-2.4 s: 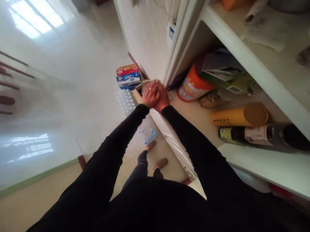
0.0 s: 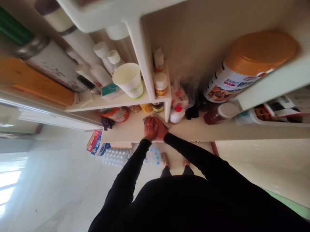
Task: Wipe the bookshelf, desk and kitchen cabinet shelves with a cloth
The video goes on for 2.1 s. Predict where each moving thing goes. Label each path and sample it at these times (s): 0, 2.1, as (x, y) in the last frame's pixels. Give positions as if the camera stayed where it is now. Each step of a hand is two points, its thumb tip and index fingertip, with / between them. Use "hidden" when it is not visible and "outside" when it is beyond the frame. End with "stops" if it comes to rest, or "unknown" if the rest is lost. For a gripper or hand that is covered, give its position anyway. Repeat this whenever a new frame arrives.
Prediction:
grey-brown cloth: (153, 121) (202, 137)
left hand: (157, 124)/(153, 118) (194, 116)/(195, 107)
right hand: (150, 131)/(146, 121) (184, 92)/(183, 97)

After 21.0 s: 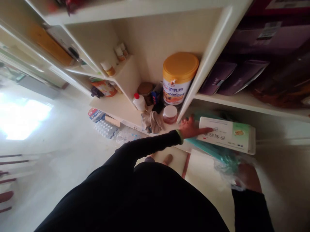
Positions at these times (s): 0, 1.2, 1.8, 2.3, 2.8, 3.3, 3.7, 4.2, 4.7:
grey-brown cloth: (153, 121) (153, 121) (153, 121) (153, 121) (152, 122) (170, 136) (214, 141) (208, 143) (202, 141)
clear plastic bag: hidden hidden hidden (128, 128) (127, 121) (140, 122) (157, 118) (156, 119) (155, 120)
white plastic storage tub: (220, 147) (112, 119) (117, 113) (116, 105) stops
teal plastic lid: (213, 147) (108, 115) (114, 106) (113, 102) stops
white and green medicine box: (225, 135) (100, 107) (107, 95) (106, 92) stops
left hand: (213, 131)/(194, 114) (96, 108)/(99, 105) (101, 95)/(105, 94) (113, 121)/(111, 108) (123, 120)/(127, 116) (141, 120)/(142, 120) (156, 121)/(159, 116) stops

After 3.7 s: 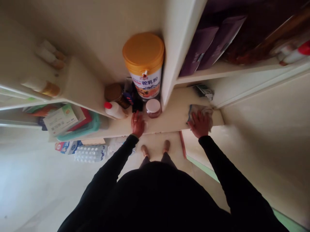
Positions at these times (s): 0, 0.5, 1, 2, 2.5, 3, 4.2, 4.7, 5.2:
grey-brown cloth: (199, 115) (196, 118) (190, 120) (217, 116) (184, 113) (193, 114) (210, 116) stops
bunch of small packets: (205, 92) (205, 92) (205, 92) (205, 92) (205, 92) (205, 92) (205, 92) (197, 96) (189, 100)
right hand: (189, 118)/(192, 112) (187, 125)/(183, 118) (187, 126)/(180, 121) (203, 125)/(209, 115) (174, 124)/(173, 116) (187, 122)/(184, 115) (204, 114)/(203, 113) stops

